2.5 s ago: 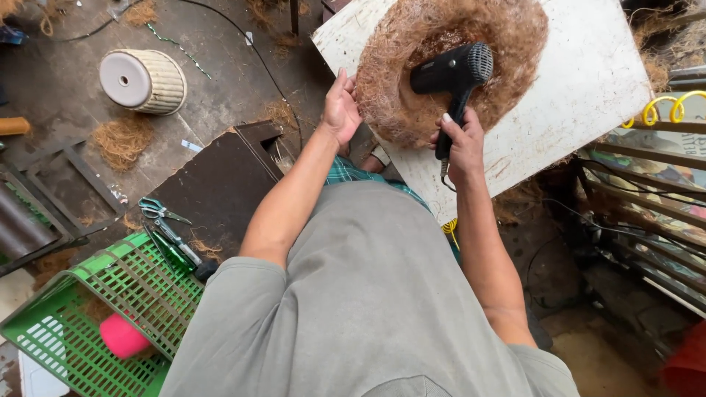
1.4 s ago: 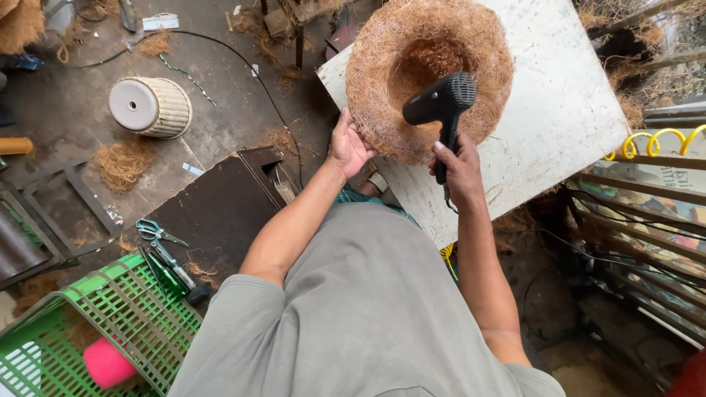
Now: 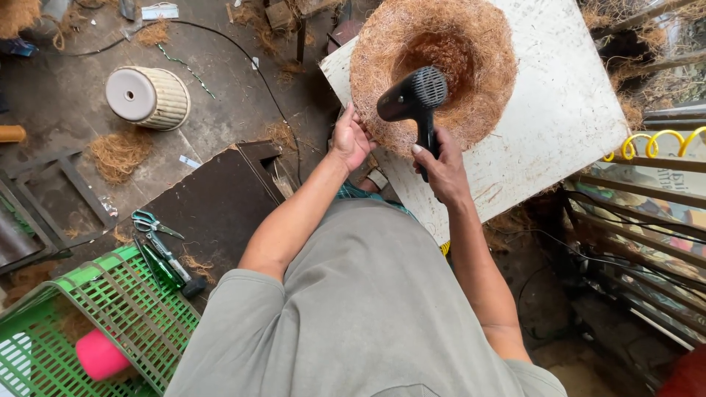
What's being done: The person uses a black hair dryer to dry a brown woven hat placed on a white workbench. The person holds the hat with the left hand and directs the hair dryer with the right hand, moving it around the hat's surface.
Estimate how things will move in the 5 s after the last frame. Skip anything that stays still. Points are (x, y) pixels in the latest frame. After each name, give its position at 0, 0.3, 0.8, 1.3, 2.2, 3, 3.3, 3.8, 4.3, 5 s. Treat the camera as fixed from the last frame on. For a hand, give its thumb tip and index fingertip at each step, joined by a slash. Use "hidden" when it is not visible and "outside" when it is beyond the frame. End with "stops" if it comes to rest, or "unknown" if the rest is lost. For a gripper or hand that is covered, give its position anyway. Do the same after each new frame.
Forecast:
black hair dryer: (416, 97) (410, 95) (409, 95) (416, 91) (409, 94) (408, 94) (423, 88) (439, 84) (447, 87) (450, 93)
right hand: (412, 146)/(418, 130) (408, 145)/(413, 129) (406, 143)/(411, 131) (411, 137)/(416, 129) (408, 143)/(414, 128) (408, 143)/(412, 127) (418, 136)/(422, 124) (428, 131)/(435, 119) (437, 130)/(442, 125) (440, 136)/(445, 132)

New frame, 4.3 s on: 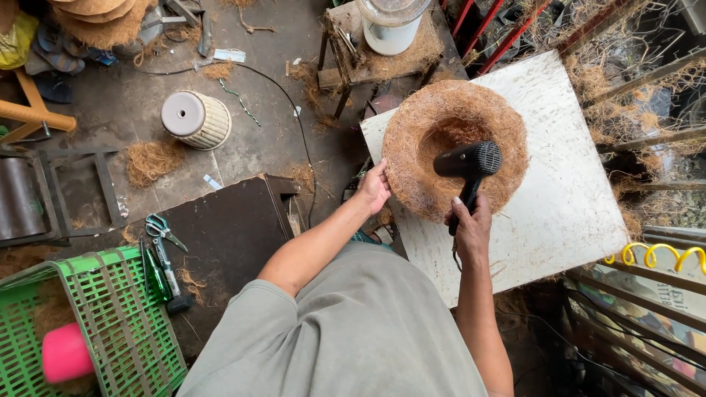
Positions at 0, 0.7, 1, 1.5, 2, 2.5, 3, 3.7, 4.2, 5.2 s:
black hair dryer: (470, 163) (471, 169) (467, 168) (457, 164) (435, 165) (452, 166) (459, 177) (462, 193) (440, 189) (438, 176)
left hand: (386, 157)/(393, 163) (382, 152)/(393, 159) (379, 149)/(394, 155) (376, 148)/(393, 158) (383, 157)/(394, 164) (377, 155)/(389, 162) (378, 147)/(393, 154) (374, 146)/(390, 153) (382, 151)/(399, 160) (384, 148)/(405, 160)
right hand: (456, 197)/(460, 193) (457, 203)/(462, 201) (453, 202)/(459, 198) (445, 201)/(451, 193) (426, 204)/(431, 196) (442, 205)/(448, 197) (448, 215)/(455, 208) (457, 233)/(463, 219) (435, 230)/(442, 214) (432, 215)/(439, 202)

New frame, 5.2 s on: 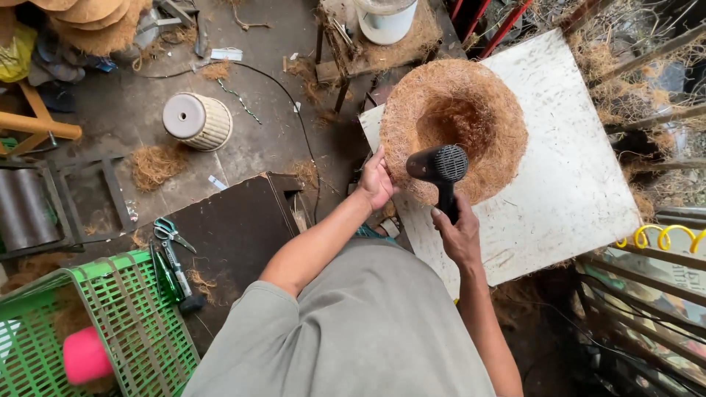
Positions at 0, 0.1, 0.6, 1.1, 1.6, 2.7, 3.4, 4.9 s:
black hair dryer: (439, 168) (438, 168) (437, 175) (441, 165) (441, 165) (439, 166) (460, 164) (453, 166)
right hand: (434, 208)/(442, 194) (434, 209)/(442, 196) (433, 217)/(440, 208) (436, 206)/(442, 194) (436, 207)/(444, 192) (433, 208)/(441, 193) (449, 203)/(456, 193) (445, 209)/(451, 195)

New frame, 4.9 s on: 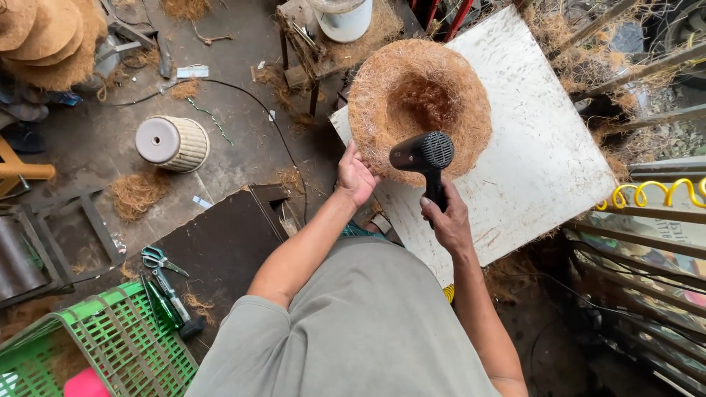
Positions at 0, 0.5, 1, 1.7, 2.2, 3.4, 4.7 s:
left hand: (351, 139)/(375, 145) (352, 139)/(372, 143) (349, 140)/(366, 143) (347, 143)/(360, 147) (346, 145)/(361, 148) (338, 144)/(355, 147) (342, 148)/(357, 150)

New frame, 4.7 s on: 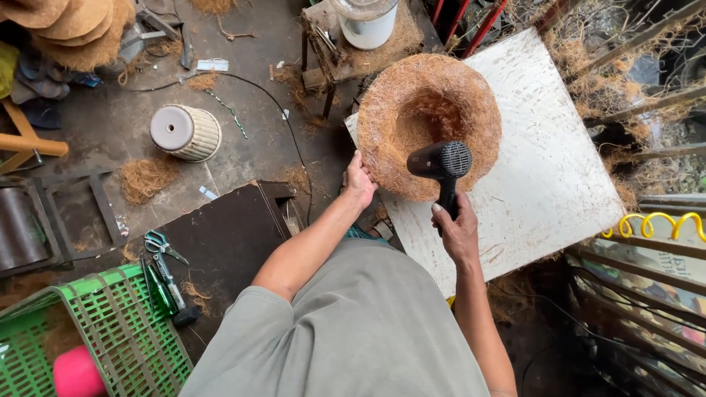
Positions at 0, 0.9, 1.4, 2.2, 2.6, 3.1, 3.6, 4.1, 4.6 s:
black hair dryer: (441, 163) (444, 162) (451, 162) (440, 147) (415, 141) (414, 141) (428, 156) (450, 140) (513, 151)
left hand: (356, 151)/(370, 154) (360, 150)/(372, 154) (358, 144)/(376, 148) (362, 148)/(379, 155) (361, 144)/(377, 147) (363, 141)/(372, 148) (364, 139)/(381, 144) (367, 142)/(390, 149) (370, 140)/(389, 148)
right hand: (435, 204)/(441, 191) (436, 203)/(444, 190) (441, 202)/(448, 195) (430, 186)/(436, 179) (413, 183)/(418, 171) (413, 184)/(418, 170) (424, 197)/(428, 186) (438, 181)/(442, 176) (496, 183)/(499, 181)

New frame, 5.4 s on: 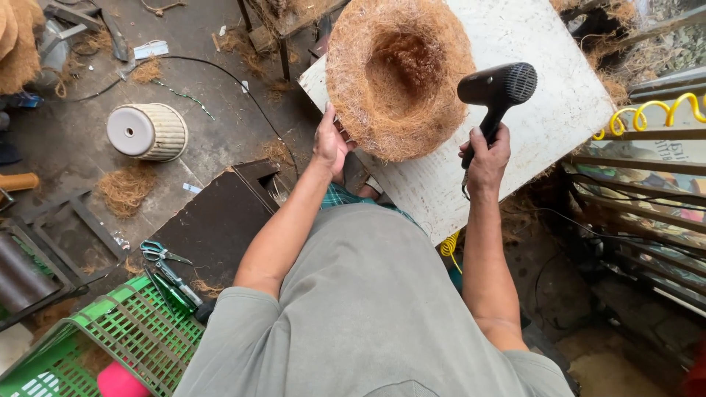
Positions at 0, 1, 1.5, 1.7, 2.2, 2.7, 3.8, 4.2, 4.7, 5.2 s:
black hair dryer: (499, 89) (383, 117) (372, 130) (384, 129) (380, 120) (388, 112) (365, 98) stops
brown woven fiber hat: (398, 75) (391, 78) (384, 77) (379, 72) (376, 67) (376, 60) (371, 59) stops
left hand: (326, 106)/(341, 110) (313, 95)/(339, 99) (311, 96)/(340, 105) (307, 94)/(338, 101) (301, 88)/(333, 95) (300, 80)/(332, 87) (298, 79)/(328, 87) (297, 77)/(328, 85) (298, 77)/(330, 84) (301, 75)/(336, 86)
right hand: (476, 126)/(483, 121) (377, 168)/(387, 149) (364, 173)/(376, 164) (367, 177)/(382, 165) (367, 168)/(378, 156) (375, 163)/(390, 148) (360, 153)/(372, 131) stops

